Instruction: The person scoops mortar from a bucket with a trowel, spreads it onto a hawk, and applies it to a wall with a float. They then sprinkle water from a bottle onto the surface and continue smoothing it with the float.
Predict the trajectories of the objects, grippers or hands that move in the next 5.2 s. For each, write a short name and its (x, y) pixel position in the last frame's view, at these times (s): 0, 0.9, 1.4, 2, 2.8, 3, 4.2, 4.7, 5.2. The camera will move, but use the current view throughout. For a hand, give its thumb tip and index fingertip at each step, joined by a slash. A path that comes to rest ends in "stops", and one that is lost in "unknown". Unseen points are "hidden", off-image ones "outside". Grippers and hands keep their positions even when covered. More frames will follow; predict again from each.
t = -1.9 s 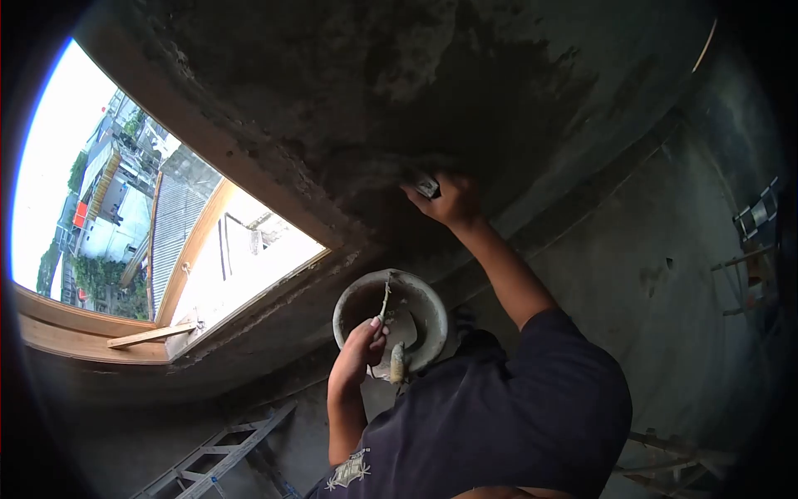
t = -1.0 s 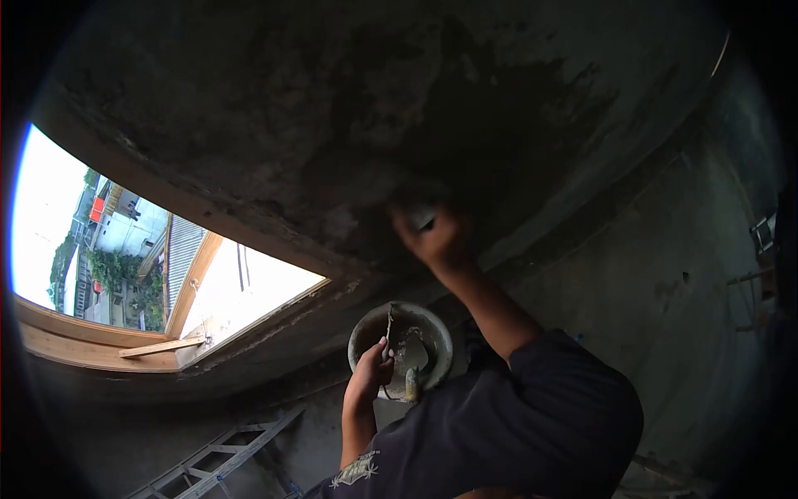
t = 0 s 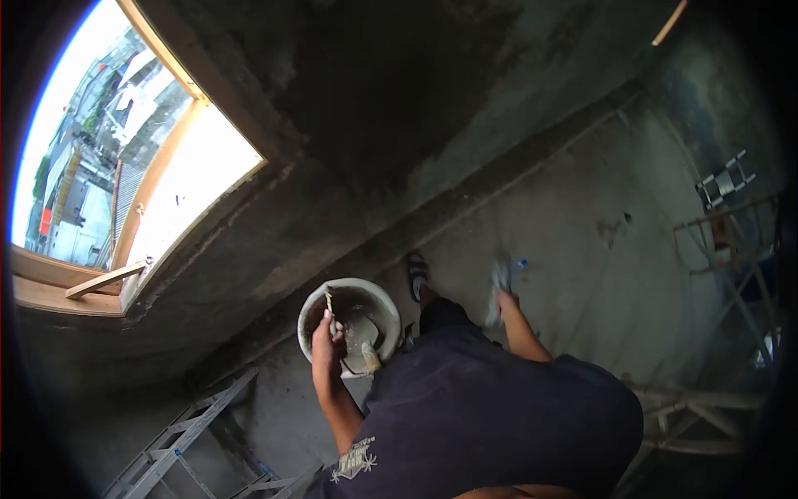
round mortar bucket: (349, 327) (336, 347) (317, 303) (315, 261) (321, 238) (330, 238) (360, 382) (357, 376) (329, 297)
rectangular plastering float: (499, 289) (461, 172) (371, 103) (368, 44) (389, 156) (469, 56) (538, 351) (537, 245) outside
wooden-handled trowel: (365, 344) (356, 360) (338, 315) (338, 268) (342, 246) (349, 248) hidden hidden (351, 301)
left hand: (326, 312)/(339, 329) (291, 343)/(309, 354) (277, 308)/(295, 319) (277, 272)/(291, 279) (282, 242)/(294, 255) (291, 239)/(301, 252) (336, 371)/(346, 384) (324, 375)/(337, 386) (295, 307)/(310, 314)
right hand: (495, 290)/(496, 294) (469, 186)/(453, 176) (397, 94)/(408, 85) (379, 51)/(388, 61) (397, 160)/(412, 156) (480, 68)/(486, 70) (539, 342)/(542, 341) (537, 252)/(548, 263) outside

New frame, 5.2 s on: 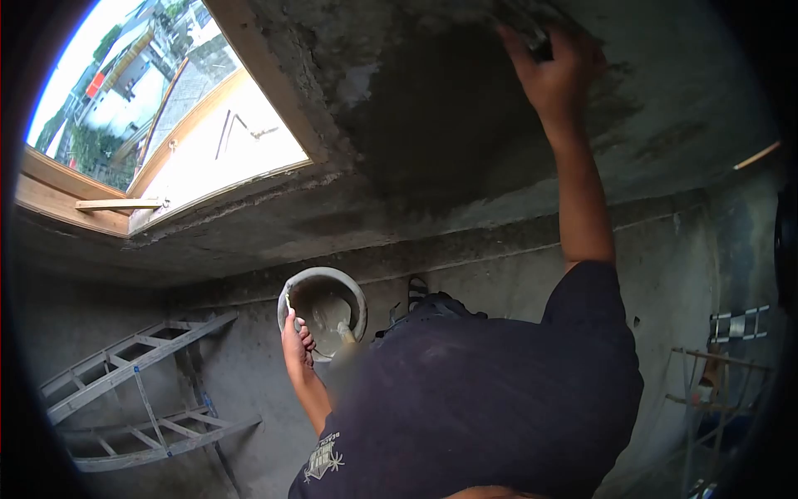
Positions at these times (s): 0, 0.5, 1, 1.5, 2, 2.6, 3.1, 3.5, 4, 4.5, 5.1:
round mortar bucket: (323, 313) (336, 290) (341, 321) (309, 394) (308, 415) (363, 349) (392, 305) (388, 299) (380, 321) (363, 343) (332, 365)
rectangular plastering float: (539, 25) (431, 232) (527, 325) (464, 408) (487, 404) (509, 263) (538, 22) (447, 124) (489, 221) (509, 281) (531, 245)
wooden-handled trowel: (342, 326) (353, 304) (356, 337) (321, 409) (320, 429) (366, 369) (395, 330) (391, 322) (390, 342) (371, 363) (345, 381)
left hand: (289, 311)/(300, 322) (302, 283)/(312, 295) (310, 315)/(317, 329) (295, 394)/(295, 406) (296, 407)/(301, 414) (353, 352)/(352, 365) (392, 300)/(390, 315) (393, 290)/(392, 307) (370, 320)/(374, 337) (347, 338)/(350, 351) (313, 353)/(324, 359)
right hand: (499, 33)/(535, 34) (435, 241)/(447, 238) (520, 327)/(525, 331) (468, 427)/(470, 425) (484, 429)/(486, 430) (520, 286)/(535, 282) (549, 57)/(575, 53) (454, 147)/(471, 135) (495, 335)/(499, 328) (500, 301)/(512, 299) (534, 271)/(544, 276)

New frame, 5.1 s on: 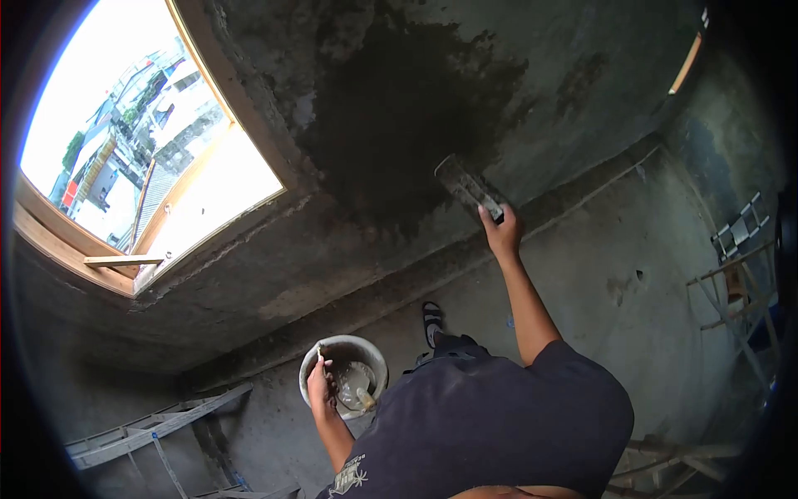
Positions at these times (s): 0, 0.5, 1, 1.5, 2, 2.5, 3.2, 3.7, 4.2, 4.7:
round mortar bucket: (343, 375) (335, 349) (341, 332) (342, 387) (393, 370) (456, 309) (461, 303) stops
rectangular plastering float: (471, 191) (429, 27) (455, 264) (524, 389) (550, 385) (582, 323) (498, 342) (465, 328) (467, 322) (500, 268)
wooden-handled trowel: (359, 389) (355, 355) (361, 343) (359, 397) (402, 389) (461, 320) (465, 313) stops
clear plastic bottle with blue cap: (510, 323) (510, 323) (510, 323) (510, 323) (510, 323) (510, 323) (510, 323) (510, 323) (534, 304) (617, 242)
left hand: (320, 359)/(331, 365) (294, 352)/(309, 353) (296, 333)/(311, 334) (319, 369)/(329, 380) (396, 355)/(395, 361) (449, 311)/(446, 316) (489, 328)/(488, 329) (470, 326)/(468, 330) (462, 319)/(464, 321) (497, 264)/(500, 263)
right hand: (482, 209)/(496, 213) (423, 37)/(442, 36) (466, 266)/(468, 267) (523, 396)/(528, 393) (554, 393)/(563, 389) (588, 330)/(590, 329) (507, 348)/(502, 348) (512, 326)/(526, 329) (534, 304)/(543, 301) (618, 241)/(628, 232)

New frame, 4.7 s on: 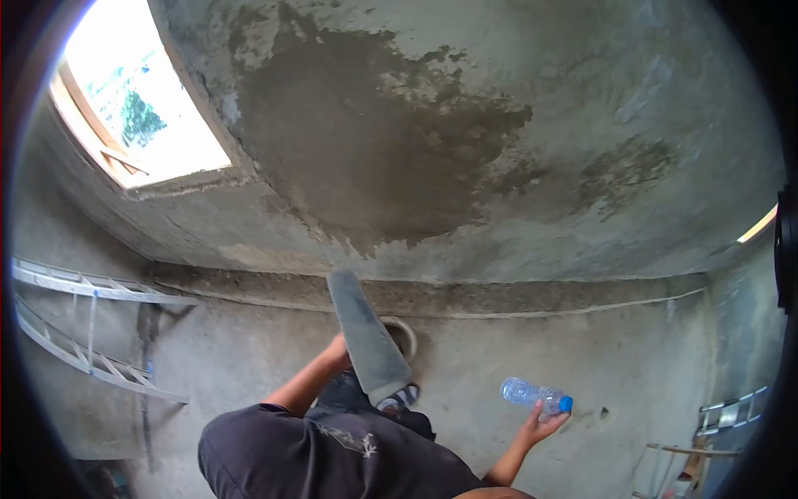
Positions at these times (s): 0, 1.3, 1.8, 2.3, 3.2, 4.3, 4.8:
rectangular plastering float: (368, 337) (263, 240) (262, 236) (258, 240) (251, 246) (268, 265) (306, 327)
clear plastic bottle with blue cap: (535, 397) (430, 122) (420, 141) (480, 151) (395, 143) (469, 355) (445, 405)
left hand: (363, 331)/(374, 333) (261, 234)/(270, 233) (259, 234)/(268, 233) unknown
right hand: (535, 398)/(560, 394) (434, 101)/(438, 115) (433, 125)/(431, 139) (491, 135)/(479, 153) (409, 109)/(417, 131) (470, 344)/(484, 348) (452, 397)/(462, 404)

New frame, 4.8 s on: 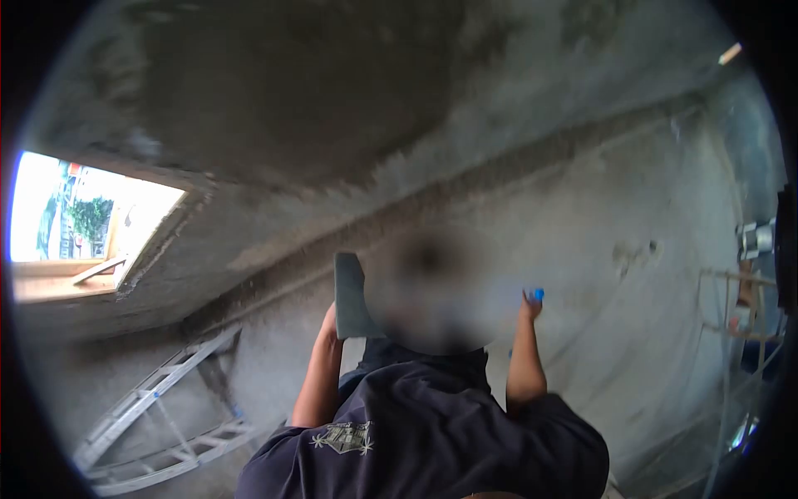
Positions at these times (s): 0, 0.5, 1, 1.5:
rectangular plastering float: (353, 297) (387, 336) (379, 340) (382, 346)
clear plastic bottle with blue cap: (517, 297) (496, 298) (479, 271) (479, 271)
left hand: (351, 294)/(360, 292) (380, 336)/(388, 337) (374, 341)/(383, 340) (378, 346)/(387, 345)
right hand: (519, 286)/(531, 289) (498, 295)/(501, 306) (451, 280)/(460, 278) (431, 267)/(438, 261)

